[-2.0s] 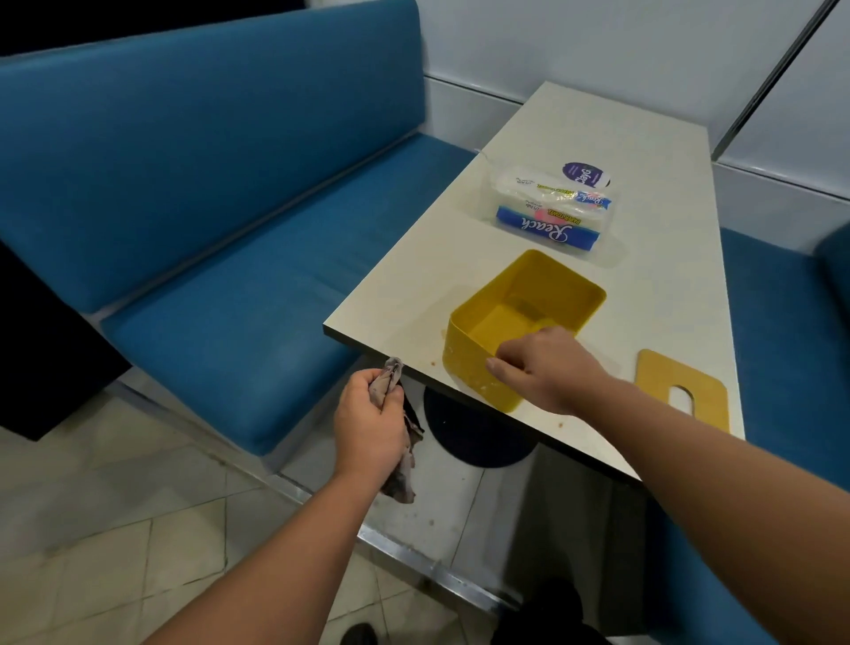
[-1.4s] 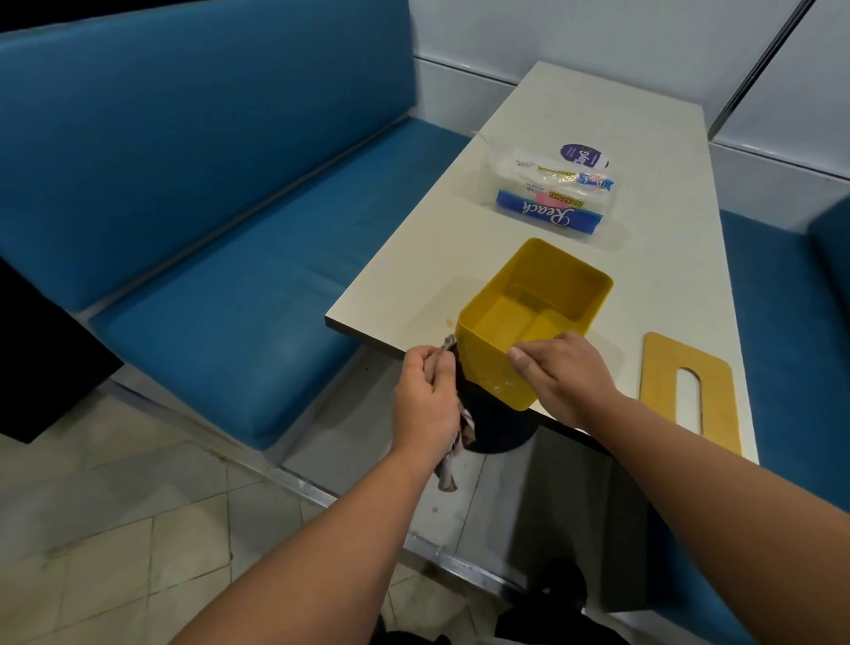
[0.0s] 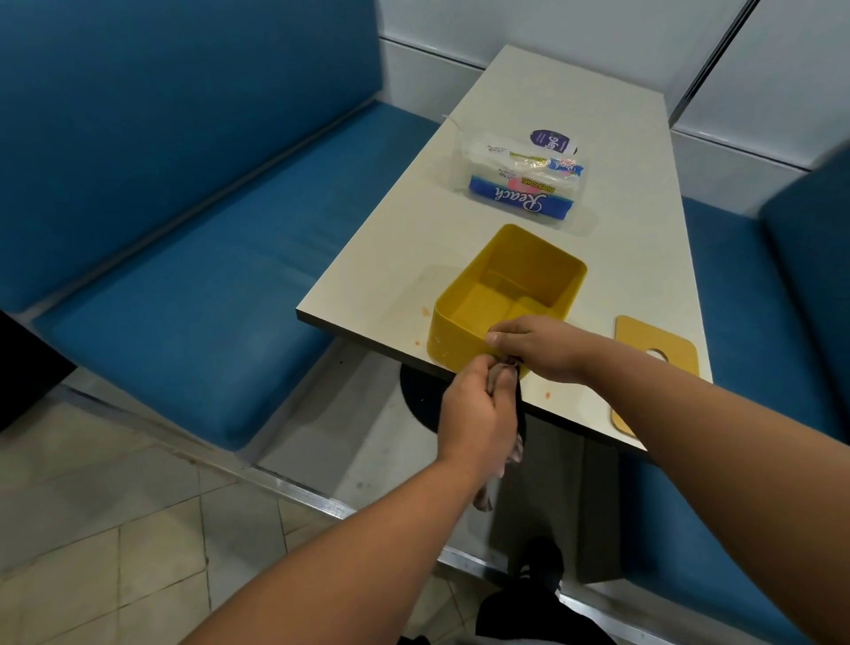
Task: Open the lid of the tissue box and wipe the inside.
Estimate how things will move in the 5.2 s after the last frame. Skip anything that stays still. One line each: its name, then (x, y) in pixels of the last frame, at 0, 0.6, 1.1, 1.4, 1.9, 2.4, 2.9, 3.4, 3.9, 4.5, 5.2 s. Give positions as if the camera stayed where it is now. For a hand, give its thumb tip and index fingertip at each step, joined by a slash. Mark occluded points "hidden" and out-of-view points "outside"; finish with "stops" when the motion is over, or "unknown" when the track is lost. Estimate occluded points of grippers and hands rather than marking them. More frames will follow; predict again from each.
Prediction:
yellow plastic tissue box: (506, 301) (514, 290) (539, 233) (542, 229) (536, 234) (525, 223) (521, 227) (521, 247) (504, 292) (494, 301) (499, 297)
gray-brown cleaning cloth: (509, 432) (401, 373) (479, 291) (524, 295) (491, 276) (545, 294) (535, 269) (494, 319) (424, 378) (439, 394) (444, 367)
left hand: (506, 361)/(513, 367) (378, 305)/(386, 314) (462, 229)/(470, 234) (521, 264)/(520, 253) (481, 239)/(477, 238) (543, 281)/(542, 271) (531, 268)/(526, 264) (468, 257)/(472, 266) (397, 312)/(410, 324) (405, 334)/(416, 339) (418, 304)/(429, 301)
right hand: (482, 335)/(478, 337) (510, 287)/(512, 311) (577, 178)/(565, 197) (583, 173)/(570, 188) (578, 170)/(565, 181) (568, 168)/(556, 182) (562, 168)/(550, 175) (557, 192)/(546, 204) (500, 294)/(517, 321) (471, 324)/(486, 355) (470, 321)/(471, 322)

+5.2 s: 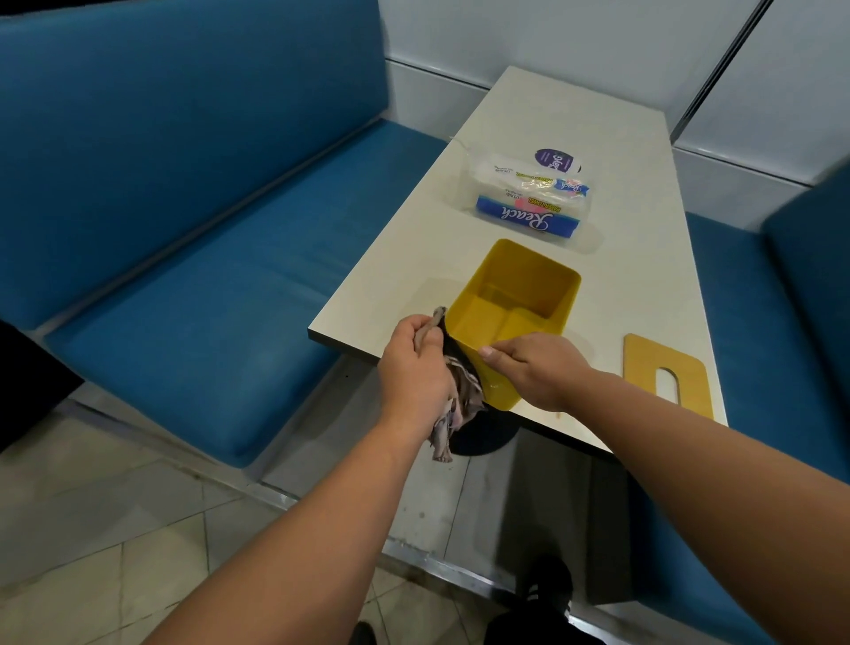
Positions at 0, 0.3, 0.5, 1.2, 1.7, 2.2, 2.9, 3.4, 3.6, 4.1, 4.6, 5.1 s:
gray-brown cleaning cloth: (457, 390) (437, 399) (460, 402) (488, 420) (536, 433) (517, 449) (478, 445) (501, 442) (462, 433) (456, 403) (503, 419) (511, 411)
left hand: (431, 327)/(441, 323) (407, 342)/(413, 336) (441, 347)/(441, 343) (483, 368)/(484, 365) (518, 381)/(520, 380) (506, 397)/(504, 400) (455, 384)/(456, 394) (485, 392)/(484, 396) (449, 374)/(450, 382) (435, 354)/(435, 356) (495, 389)/(493, 388) (505, 398)/(500, 395)

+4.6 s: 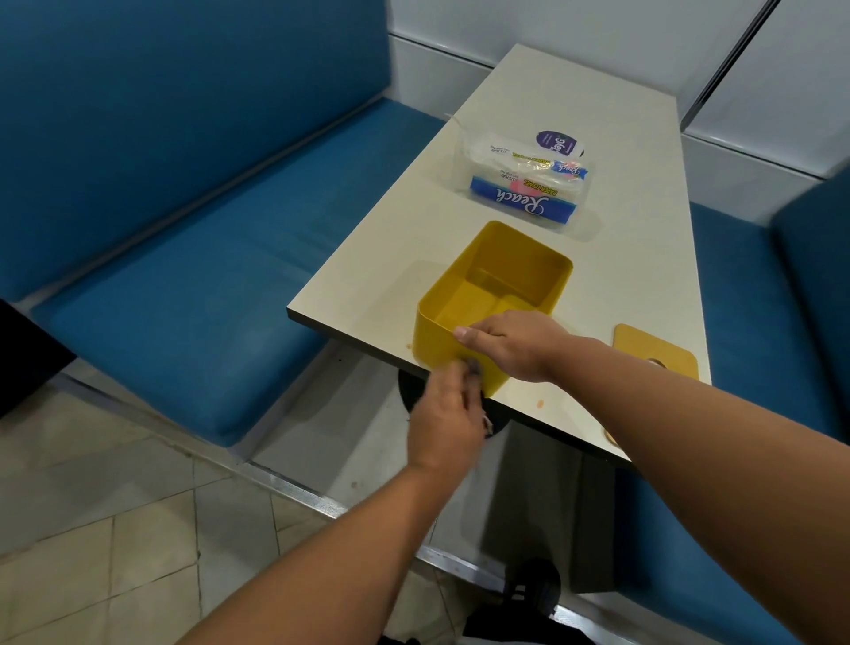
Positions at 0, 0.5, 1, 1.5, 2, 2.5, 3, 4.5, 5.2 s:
yellow plastic tissue box: (490, 306) (491, 304) (488, 307) (494, 307) (485, 306) (482, 321) (484, 325) (475, 322) (476, 322)
gray-brown cleaning cloth: (481, 406) (489, 398) (401, 397) (375, 396) (398, 395) (398, 401) (399, 402) (458, 406) (465, 414)
left hand: (473, 375)/(472, 373) (483, 384)/(479, 381) (388, 347)/(390, 349) (353, 351)/(354, 349) (382, 349)/(379, 348) (380, 353)/(378, 353) (382, 357)/(379, 354) (439, 333)/(441, 347) (443, 340)/(446, 352)
right hand: (455, 327)/(459, 331) (454, 325)/(458, 332) (445, 309)/(462, 334) (427, 320)/(443, 336) (530, 374)/(523, 362) (555, 386)/(540, 376) (559, 370)/(534, 334) (469, 328)/(498, 280) (471, 329)/(496, 283)

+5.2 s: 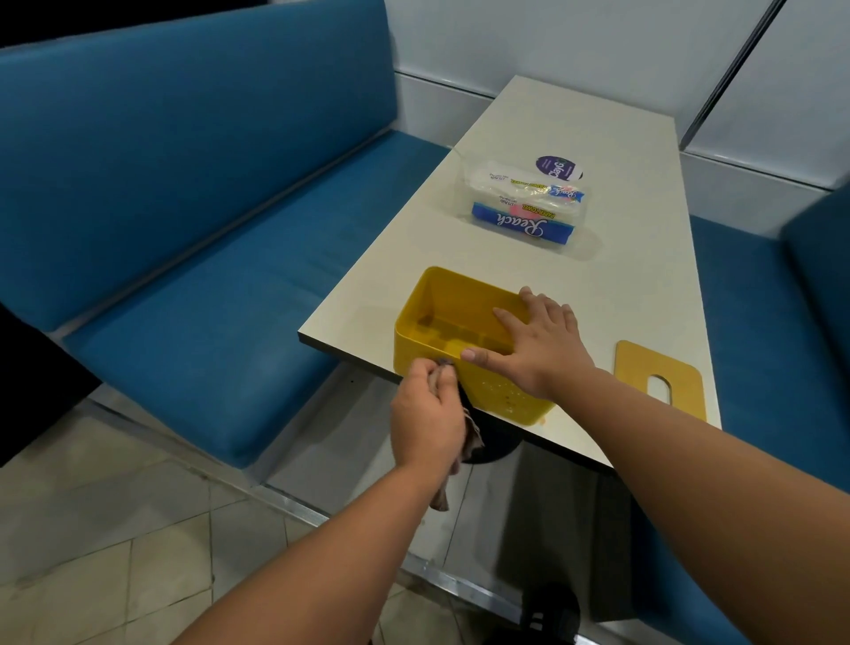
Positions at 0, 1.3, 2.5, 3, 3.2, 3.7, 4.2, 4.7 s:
yellow plastic tissue box: (475, 342) (476, 343) (479, 344) (503, 325) (509, 331) (519, 319) (512, 311) (503, 317)
gray-brown cleaning cloth: (466, 431) (408, 406) (396, 440) (410, 406) (422, 361) (460, 322) (510, 353) (452, 333)
left hand: (444, 360)/(447, 371) (381, 334)/(393, 340) (375, 371)/(381, 372) (382, 341)/(386, 336) (394, 307)/(393, 301) (452, 312)/(456, 294) (505, 361)/(514, 338) (442, 323)/(447, 305)
right hand: (469, 348)/(495, 304) (468, 352)/(482, 313) (463, 360)/(475, 316) (503, 305)/(503, 309) (529, 300)/(504, 320) (555, 287)/(515, 302) (545, 284)/(508, 296) (532, 296)/(507, 311)

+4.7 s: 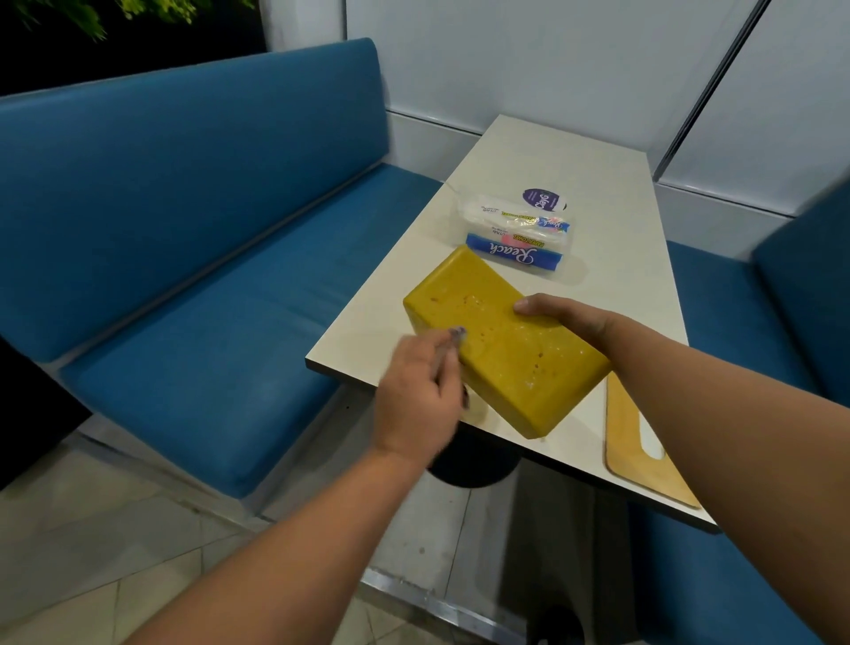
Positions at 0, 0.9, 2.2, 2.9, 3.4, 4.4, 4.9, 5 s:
yellow plastic tissue box: (505, 340) (476, 371) stops
gray-brown cleaning cloth: (458, 356) (407, 454) (515, 491) (525, 489) (426, 436) (424, 429) (393, 427) (394, 430)
left hand: (450, 347)/(453, 330) (377, 393)/(382, 397) (495, 429)/(499, 425) (497, 425)/(498, 422) (386, 383)/(385, 383) (388, 370)/(389, 368) (389, 386)/(377, 382) (384, 385)/(375, 381)
right hand: (533, 322)/(506, 335) (460, 375)/(476, 315) (466, 375)/(486, 306) stops

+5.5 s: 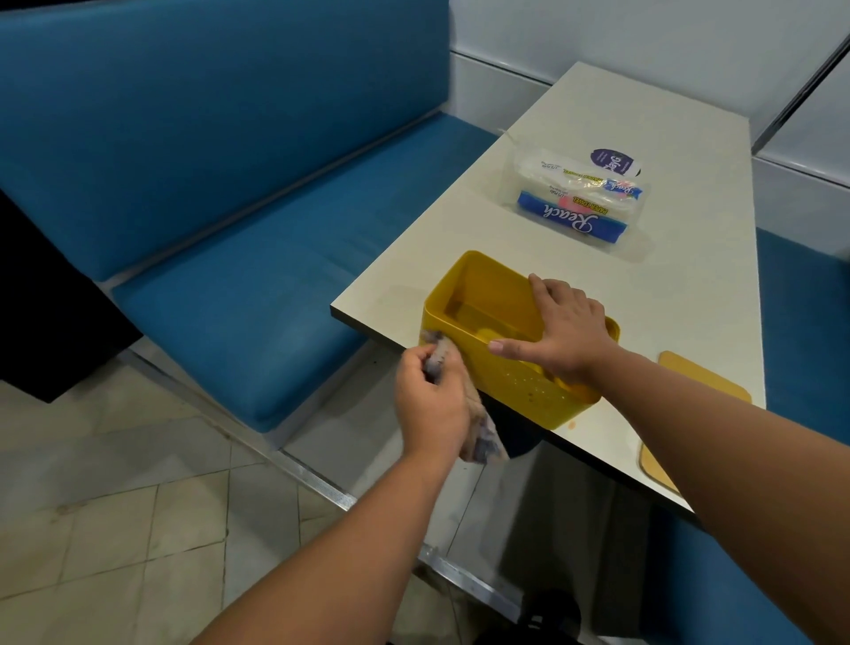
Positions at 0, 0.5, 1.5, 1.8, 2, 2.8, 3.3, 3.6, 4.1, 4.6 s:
gray-brown cleaning cloth: (470, 410) (483, 443) (524, 447) (529, 438) (542, 450) (562, 478) (505, 441) (542, 470) (564, 421) (565, 429)
left hand: (453, 344)/(448, 346) (467, 369)/(468, 371) (510, 373)/(513, 372) (510, 367)/(508, 364) (539, 380)/(534, 375) (565, 418)/(557, 407) (487, 379)/(483, 375) (546, 417)/(540, 413) (566, 436)/(563, 417) (564, 439)/(561, 419)

